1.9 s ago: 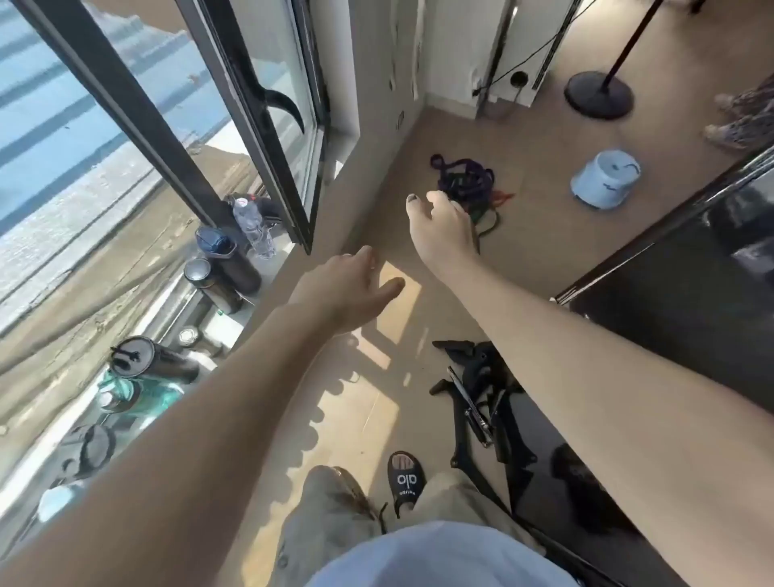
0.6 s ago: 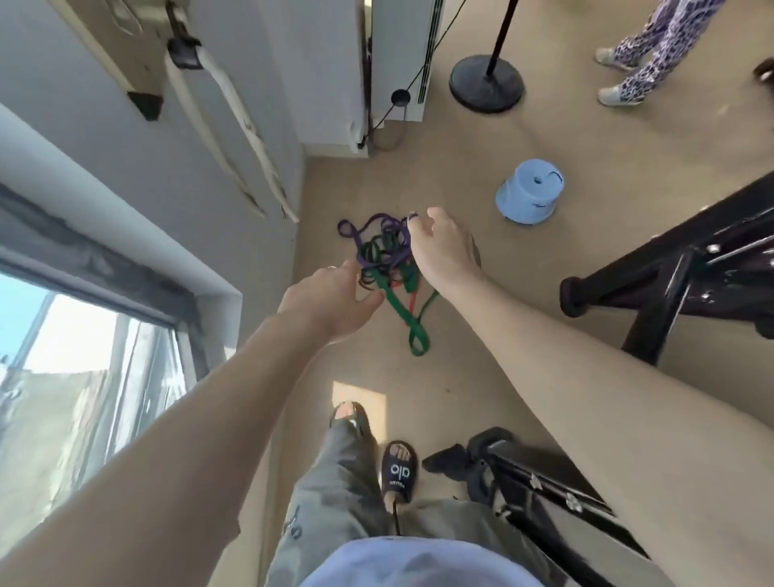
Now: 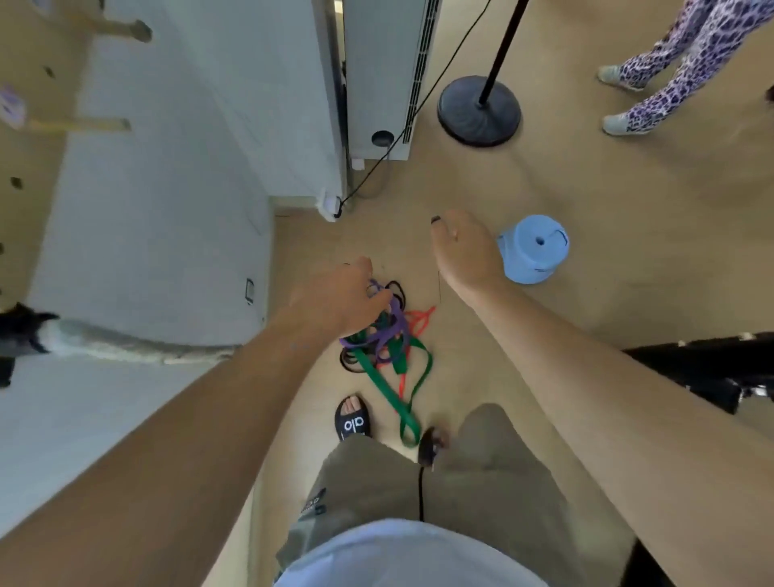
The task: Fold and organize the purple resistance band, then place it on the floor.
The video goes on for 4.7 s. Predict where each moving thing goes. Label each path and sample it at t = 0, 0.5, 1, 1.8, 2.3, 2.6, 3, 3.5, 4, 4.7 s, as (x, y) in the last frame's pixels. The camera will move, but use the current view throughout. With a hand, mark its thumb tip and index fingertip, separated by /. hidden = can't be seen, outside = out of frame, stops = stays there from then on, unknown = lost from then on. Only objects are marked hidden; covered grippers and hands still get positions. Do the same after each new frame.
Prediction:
purple resistance band: (385, 329) (385, 329) (385, 329) (385, 329) (387, 317) (386, 312) (411, 277) (423, 257) (421, 267) (411, 267)
left hand: (388, 288)/(365, 279) (422, 148)/(400, 154) (427, 147)/(409, 163) (423, 253)/(419, 266) (407, 303)/(393, 309) (410, 302)/(397, 307) (419, 263)/(409, 272) (428, 242)/(420, 246) (429, 256)/(423, 261) (426, 249)/(419, 257)
right hand: (441, 219)/(438, 237) (442, 99)/(448, 108) (416, 106)/(420, 120) (399, 235)/(384, 241) (402, 301)/(390, 311) (399, 301)/(398, 304) (414, 276)/(419, 269) (429, 255)/(436, 246) (418, 255)/(417, 250) (399, 242)/(396, 239)

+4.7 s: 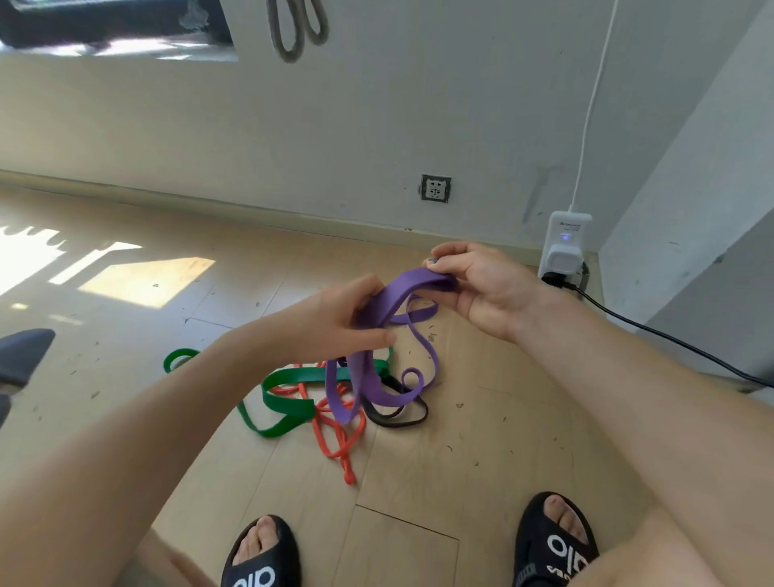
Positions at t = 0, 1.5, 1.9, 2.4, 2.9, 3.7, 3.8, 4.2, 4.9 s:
purple resistance band: (382, 327) (337, 355) (345, 335) (331, 324) (330, 331) (348, 376) (364, 373) (378, 348) (378, 363)
left hand: (400, 338)/(385, 317) (355, 313)/(354, 301) (339, 316)/(339, 296) (349, 293)/(335, 288) (333, 298)/(330, 287) (350, 288)/(344, 280) (354, 302)/(349, 285) (350, 274)/(343, 271) (351, 291)/(339, 288)
right hand: (430, 271)/(433, 253) (325, 245)/(330, 273) (313, 223)/(331, 233) (380, 254)/(390, 279) (318, 230)/(351, 273) (329, 243)/(358, 272) (333, 241)/(355, 249) (380, 230)/(397, 254) (370, 210)/(412, 246)

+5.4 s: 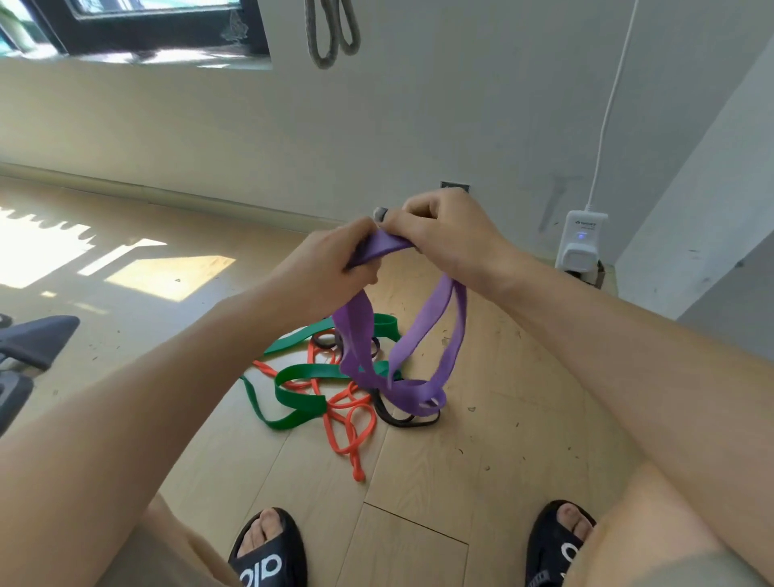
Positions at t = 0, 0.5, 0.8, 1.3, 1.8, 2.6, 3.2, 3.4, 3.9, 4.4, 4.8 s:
purple resistance band: (397, 329) (412, 307) (390, 354) (402, 314) (385, 310) (368, 331) (379, 318) (388, 311) (386, 316) (394, 323) (396, 319)
left hand: (372, 261)/(375, 255) (380, 226)/(375, 233) (389, 249)/(382, 248) (383, 258)/(371, 274) (395, 291)/(387, 283) (375, 300)/(395, 284) (389, 300)/(385, 290) (384, 297)/(392, 286) (394, 268)/(368, 296) (376, 258)/(366, 291) (375, 267)/(362, 296)
right hand: (377, 213)/(416, 245) (441, 196)/(450, 245) (376, 211)/(409, 247) (413, 219)/(430, 253) (391, 246)/(423, 262) (382, 281)/(385, 278) (394, 263)/(408, 268) (404, 262)/(429, 256) (408, 237)/(442, 256) (384, 242)/(403, 286) (408, 234)/(432, 263)

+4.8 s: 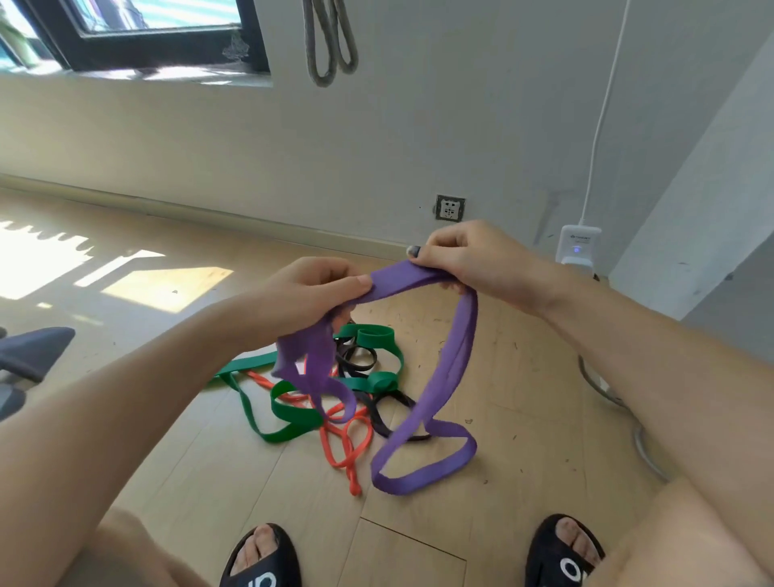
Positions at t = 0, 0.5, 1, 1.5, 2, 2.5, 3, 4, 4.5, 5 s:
purple resistance band: (393, 333) (405, 333) (435, 320) (439, 322) (434, 301) (434, 308) (429, 335) (406, 344) (413, 348) (390, 331)
left hand: (372, 281)/(359, 310) (383, 355)/(386, 313) (327, 366)/(338, 343) (303, 369)/(311, 349) (288, 346)/(298, 322) (277, 333)/(276, 319) (308, 380)/(306, 318) (350, 341)/(345, 335) (394, 317)/(386, 294) (375, 342)/(378, 307)
right hand: (405, 248)/(428, 277) (399, 237)/(429, 261) (438, 224)/(469, 244) (454, 226)/(478, 248) (468, 225)/(496, 243) (469, 237)/(488, 253) (420, 260)/(452, 280) (427, 300)/(419, 266) (419, 281)/(403, 239) (409, 275)/(404, 247)

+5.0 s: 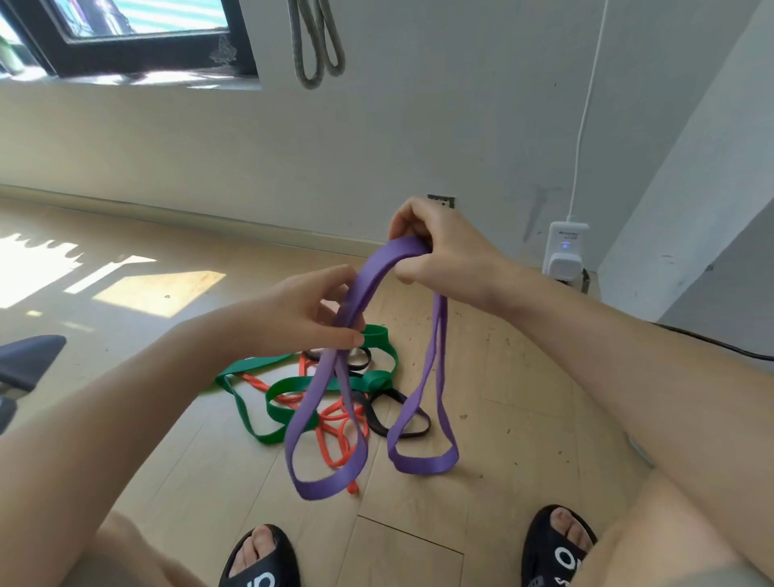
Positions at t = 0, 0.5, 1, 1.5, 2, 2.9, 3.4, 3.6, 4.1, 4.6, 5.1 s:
purple resistance band: (381, 327) (383, 334) (387, 336) (375, 328) (388, 339) (379, 352) (371, 315) (371, 314) (355, 335) (354, 357) (372, 299)
left hand: (366, 337)/(369, 304) (397, 326)/(392, 278) (370, 321)/(355, 314) (382, 323)/(376, 292) (396, 309)/(391, 288) (408, 325)/(395, 309) (390, 309)/(373, 303) (385, 310)/(376, 296) (371, 316)/(365, 308) (371, 333)/(359, 319) (368, 348)/(364, 319)
right hand: (398, 271)/(392, 243) (383, 285)/(354, 242) (413, 285)/(376, 249) (384, 267)/(369, 226) (376, 271)/(354, 223) (349, 241)/(376, 214) (430, 234)/(452, 215) (435, 253)/(447, 221) (407, 288)/(364, 254) (395, 302)/(394, 300) (440, 239)/(434, 239)

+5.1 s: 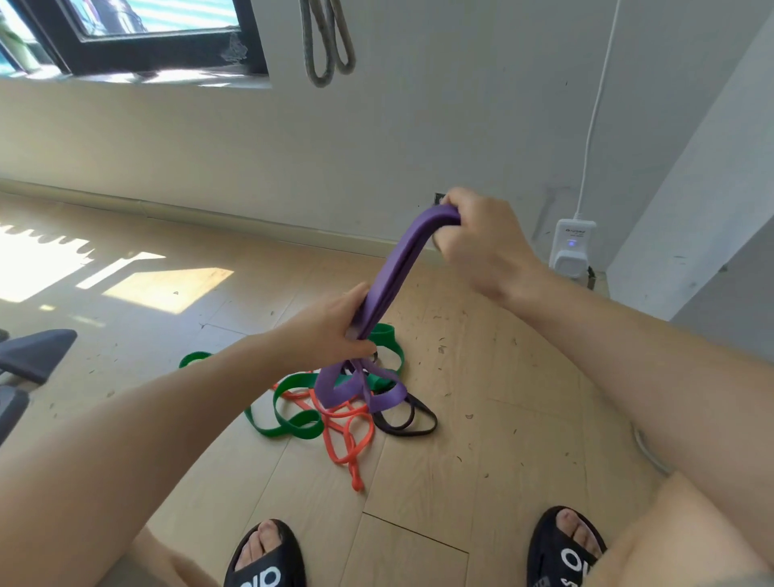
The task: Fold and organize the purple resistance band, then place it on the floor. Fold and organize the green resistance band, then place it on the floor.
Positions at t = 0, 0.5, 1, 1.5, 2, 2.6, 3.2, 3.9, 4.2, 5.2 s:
purple resistance band: (381, 297) (396, 303) (394, 326) (424, 341) (472, 338) (505, 354) (508, 354) (500, 349) stops
green resistance band: (300, 387) (300, 387) (300, 387) (300, 387) (300, 387) (300, 387) (300, 387) (300, 387) (300, 387) (344, 341)
left hand: (376, 346)/(373, 317) (385, 353)/(381, 326) (354, 362)/(353, 348) (367, 365)/(371, 360) (436, 320)/(431, 317) (472, 336)/(472, 330) (444, 337)/(451, 329) (463, 346)/(450, 322) (418, 339)/(415, 327) (351, 306)/(349, 287)
right hand: (450, 237)/(445, 237) (505, 235)/(494, 232) (530, 289)/(511, 285) (557, 324)/(555, 327) (561, 377)/(553, 367) (577, 393)/(577, 388) (545, 384)/(553, 368) (520, 371)/(516, 343) (432, 358)/(432, 356) (368, 307)/(372, 291)

